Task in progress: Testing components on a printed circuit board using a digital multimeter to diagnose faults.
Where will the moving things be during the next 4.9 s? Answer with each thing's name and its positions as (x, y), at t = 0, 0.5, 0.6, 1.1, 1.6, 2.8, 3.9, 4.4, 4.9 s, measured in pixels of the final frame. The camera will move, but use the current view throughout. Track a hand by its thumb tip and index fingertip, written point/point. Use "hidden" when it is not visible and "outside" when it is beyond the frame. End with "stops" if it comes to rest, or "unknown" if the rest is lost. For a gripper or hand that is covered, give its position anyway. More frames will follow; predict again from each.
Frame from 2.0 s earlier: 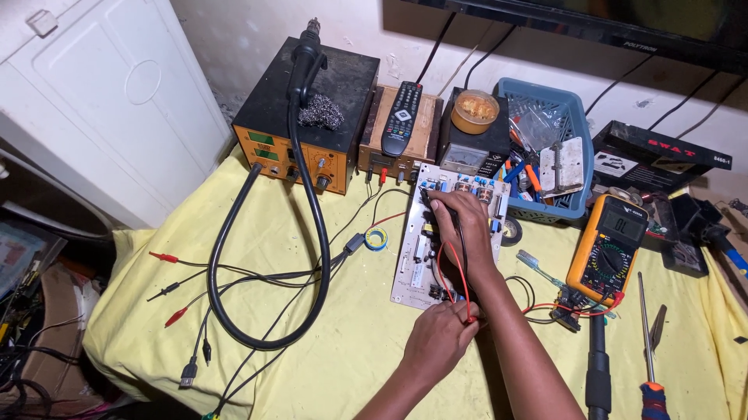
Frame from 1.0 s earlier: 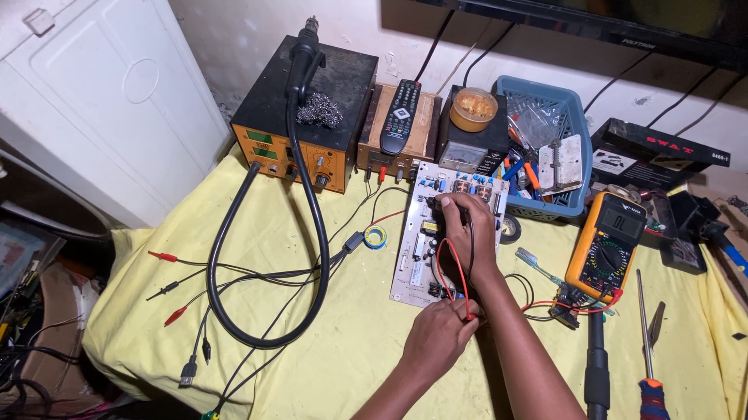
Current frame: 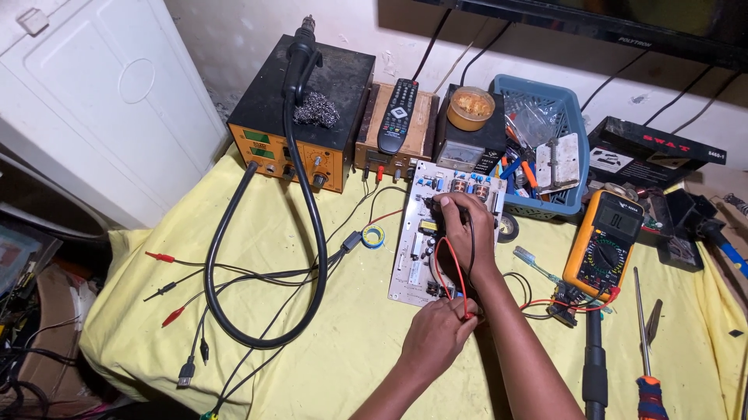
black multimeter probe: (439, 207) (499, 206) (518, 219) (517, 255) (506, 254) (505, 256) (500, 256) (505, 256) (485, 241)
right hand: (446, 199)/(435, 198) (510, 209)/(507, 194) (526, 221)/(523, 210) (526, 270)/(518, 255) (512, 267)/(505, 251) (514, 268)/(503, 254) (509, 267)/(498, 253) (518, 262)/(503, 253) (489, 243)/(480, 235)

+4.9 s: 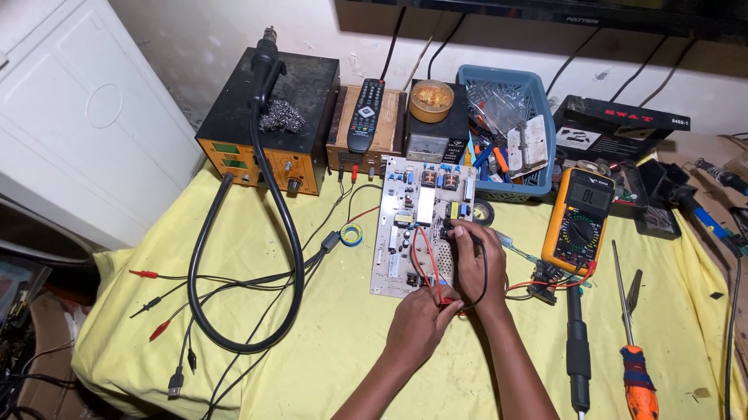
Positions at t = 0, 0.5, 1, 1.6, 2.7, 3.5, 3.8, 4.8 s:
right hand: (460, 229)/(452, 223) (463, 227)/(453, 221) (466, 221)/(455, 223) (467, 215)/(455, 224) (466, 216)/(455, 223) (465, 215)/(454, 224) (465, 215)/(454, 223) (453, 229)/(440, 234)

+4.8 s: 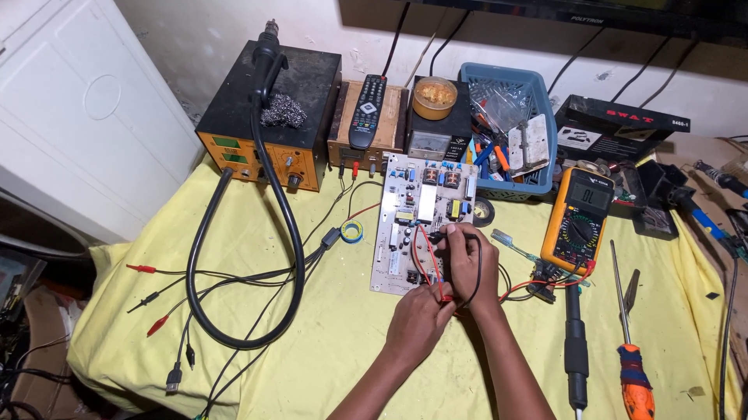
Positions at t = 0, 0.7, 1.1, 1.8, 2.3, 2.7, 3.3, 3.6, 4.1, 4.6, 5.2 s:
black multimeter probe: (448, 236) (444, 234) (444, 233) (444, 233) (444, 233) (444, 233) (460, 201) (461, 194) stops
right hand: (453, 227)/(440, 232) (450, 226)/(439, 231) (450, 226)/(439, 229) (450, 226)/(439, 228) (449, 226)/(440, 228) (450, 226)/(440, 228) (466, 193)/(457, 199) (467, 185)/(458, 195) stops

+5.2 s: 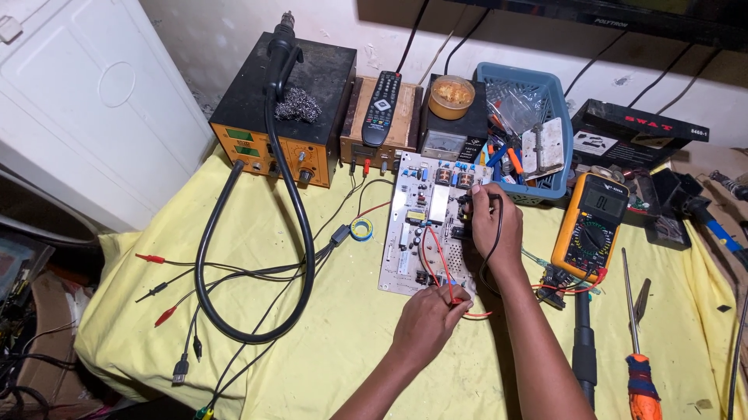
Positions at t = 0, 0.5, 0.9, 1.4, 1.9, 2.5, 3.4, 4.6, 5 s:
black multimeter probe: (473, 197) (473, 196) (473, 196) (473, 197) (484, 201) (462, 259) stops
right hand: (478, 188)/(470, 197) (479, 188)/(470, 199) (478, 188)/(469, 200) (478, 188)/(469, 200) (489, 194)/(477, 196) (470, 247)/(453, 258) stops

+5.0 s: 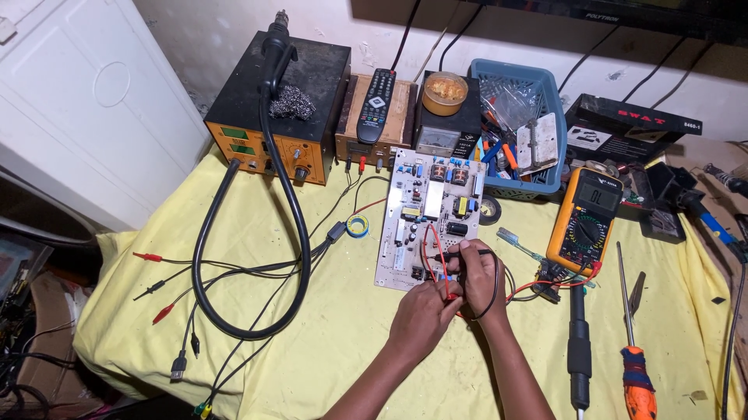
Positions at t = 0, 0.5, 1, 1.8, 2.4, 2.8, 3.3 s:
black multimeter probe: (457, 254) (443, 192) (423, 199) stops
right hand: (464, 240)/(449, 254) (443, 195)/(435, 184) (426, 199)/(417, 190) (428, 197)/(417, 195) (429, 186)/(417, 194) stops

